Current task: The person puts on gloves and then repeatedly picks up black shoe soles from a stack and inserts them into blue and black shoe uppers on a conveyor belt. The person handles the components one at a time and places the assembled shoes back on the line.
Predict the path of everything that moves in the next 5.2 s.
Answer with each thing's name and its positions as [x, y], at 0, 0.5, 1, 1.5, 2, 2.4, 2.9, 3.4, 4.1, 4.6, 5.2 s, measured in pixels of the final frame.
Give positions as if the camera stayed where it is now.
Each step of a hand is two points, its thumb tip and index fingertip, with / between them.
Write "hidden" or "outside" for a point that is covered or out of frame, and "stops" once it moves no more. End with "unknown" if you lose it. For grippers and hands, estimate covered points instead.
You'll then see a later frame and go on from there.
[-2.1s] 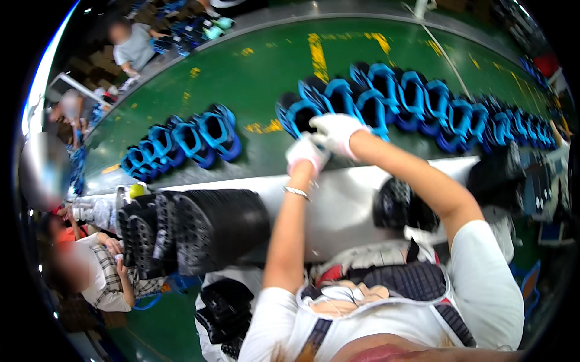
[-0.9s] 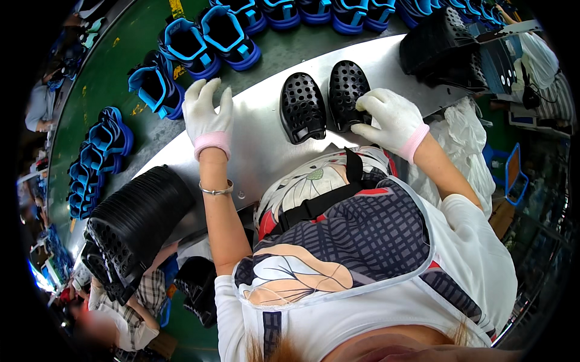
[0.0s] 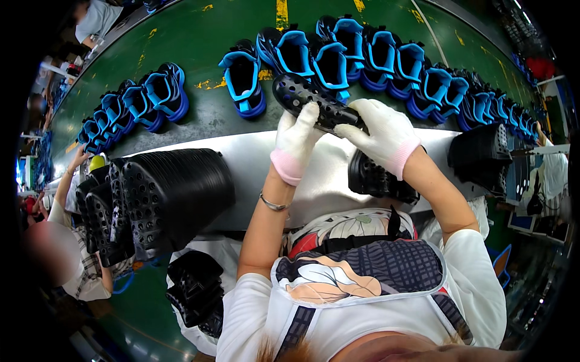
blue and black shoe: [290, 54] [280, 56] [277, 59] [273, 59] [271, 58] [268, 64] [250, 72] stops
blue and black shoe: [330, 68] [330, 68] [330, 68] [330, 68] [330, 68] [330, 68] [330, 68] [330, 68] [330, 68] [293, 63] [293, 68]
black perforated shoe insert: [314, 104] [309, 64] [289, 63] hidden hidden hidden hidden hidden hidden hidden hidden
black perforated shoe insert: [370, 174] [370, 174] [370, 174] [370, 174] [370, 174] [387, 165] [379, 160] [355, 154] [314, 93] [304, 65] hidden
left hand: [313, 103]/[321, 94] [306, 85]/[297, 76] [306, 85]/[298, 79] [308, 95]/[297, 94] [294, 92]/[280, 88] [292, 84]/[284, 73] [325, 133]/[320, 125] [332, 117]/[354, 116] [282, 78]/[294, 80] [315, 95]/[313, 87] [321, 100]/[311, 100]
right hand: [340, 130]/[354, 116] [324, 63]/[347, 66] [282, 57]/[306, 54] [286, 69]/[288, 68] [275, 63]/[280, 56] [391, 159]/[396, 142] [385, 189]/[391, 168] [380, 184]/[379, 151] [327, 106]/[341, 97] [303, 70]/[316, 67] [302, 79]/[300, 78]

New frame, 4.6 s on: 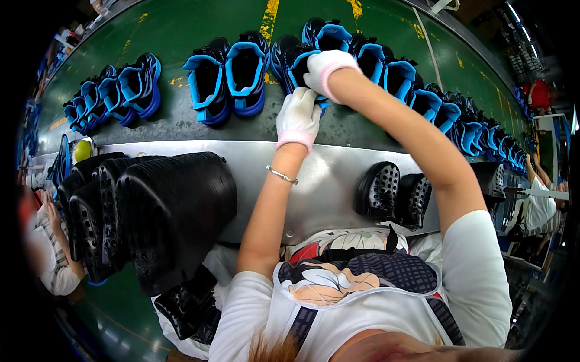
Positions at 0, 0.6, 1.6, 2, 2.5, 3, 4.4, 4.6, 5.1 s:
blue and black shoe: [297, 68] [292, 70] [277, 75] [259, 77] stops
blue and black shoe: [330, 38] [330, 38] [330, 38] [320, 53] [304, 47] [337, 84] [326, 75] [315, 74] [310, 71]
black perforated shoe insert: [415, 199] [415, 199] [415, 199] [415, 199] [418, 193] [418, 193] [342, 90] [322, 82] hidden
left hand: [315, 105]/[314, 96] [319, 110]/[307, 107] [281, 86]/[269, 72] [316, 75]/[303, 61] [306, 72]/[293, 63] [341, 106]/[327, 96] [342, 118]/[333, 104] [338, 113]/[329, 106] [333, 114]/[322, 111]
right hand: [306, 76]/[319, 74] [298, 82]/[296, 81] [405, 164]/[402, 158] [422, 213]/[427, 196] [414, 221]/[421, 204] [414, 222]/[423, 204] [358, 91]/[376, 91] [327, 82]/[344, 83] [315, 81]/[313, 77]

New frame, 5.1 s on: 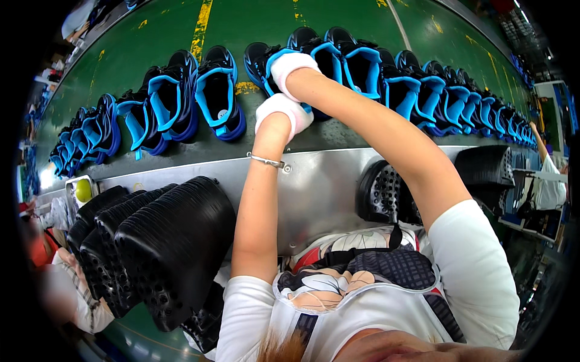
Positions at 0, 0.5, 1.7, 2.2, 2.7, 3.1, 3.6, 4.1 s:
blue and black shoe: [272, 70] [270, 74] [253, 89] stops
blue and black shoe: [322, 59] [322, 59] [322, 59] [322, 59] [303, 61] [295, 59] [275, 57] [220, 75]
black perforated shoe insert: [382, 192] [382, 192] [380, 186] [343, 159] [326, 82] hidden hidden hidden
left hand: [308, 111]/[296, 109] [297, 104]/[278, 113] [376, 145]/[385, 139] [329, 130]/[326, 116] [320, 99]/[313, 89] [325, 101]/[313, 96] [304, 97]/[296, 93] [252, 88]/[233, 72]
right hand: [281, 78]/[279, 74] [348, 135]/[352, 125] [405, 225]/[412, 199] [359, 192]/[368, 168] [343, 86]/[357, 81] [307, 72]/[305, 67] [276, 79]/[271, 75] [360, 128]/[353, 115]

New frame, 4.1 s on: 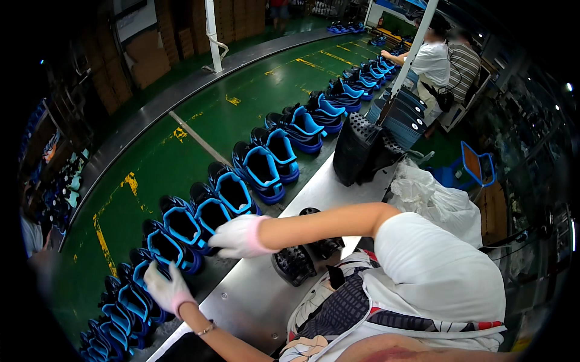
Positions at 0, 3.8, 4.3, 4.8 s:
blue and black shoe: [147, 271] [130, 281] stops
blue and black shoe: [169, 246] [169, 246] [143, 264] [138, 263]
black perforated shoe insert: [324, 237] [324, 237] [313, 217] [313, 215]
right hand: [224, 253]/[220, 246] [346, 185]/[339, 183] [338, 229]/[328, 212] [333, 233]/[324, 212]

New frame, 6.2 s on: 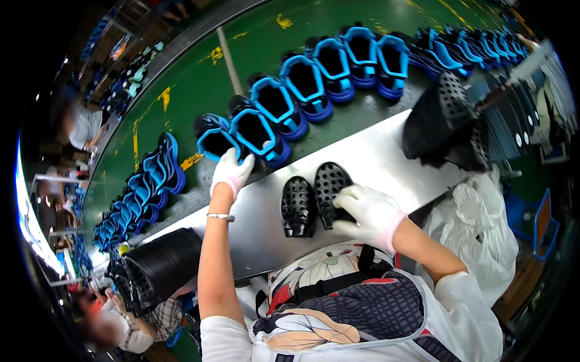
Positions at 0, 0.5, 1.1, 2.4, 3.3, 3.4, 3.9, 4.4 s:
blue and black shoe: [217, 143] [223, 138] [217, 146] [195, 161] [215, 144] [217, 141] [214, 141] [191, 156]
black perforated shoe insert: [333, 192] [341, 192] [341, 192] [253, 194] [222, 144] [224, 143] hidden hidden
left hand: [248, 156]/[235, 153] [250, 163]/[234, 145] [241, 167]/[226, 149] [225, 189]/[243, 169] [254, 160]/[247, 152] [257, 158]/[252, 154] [259, 157]/[254, 159] [208, 166]/[199, 162]
right hand: [336, 226]/[339, 207] [285, 354]/[286, 337] [332, 223]/[337, 209] [267, 220]/[272, 191] [217, 147]/[232, 133] [216, 148]/[227, 137] [194, 139]/[216, 131] [288, 153]/[294, 148]

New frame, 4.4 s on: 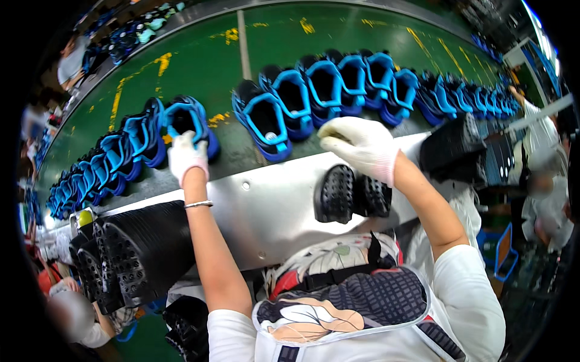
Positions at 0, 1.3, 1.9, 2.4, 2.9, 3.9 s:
black perforated shoe insert: [336, 193] [357, 190] [363, 188] [403, 167] [342, 191] [283, 128]
left hand: [204, 141]/[195, 134] [313, 177]/[309, 167] [339, 181]/[352, 180] [344, 196]/[345, 201] [308, 164]/[344, 160] [283, 151]/[275, 138]
right hand: [325, 143]/[324, 141] [372, 218]/[377, 204] [387, 214]/[396, 200] [416, 197]/[427, 183] [375, 222]/[376, 203] [294, 128]/[311, 117]

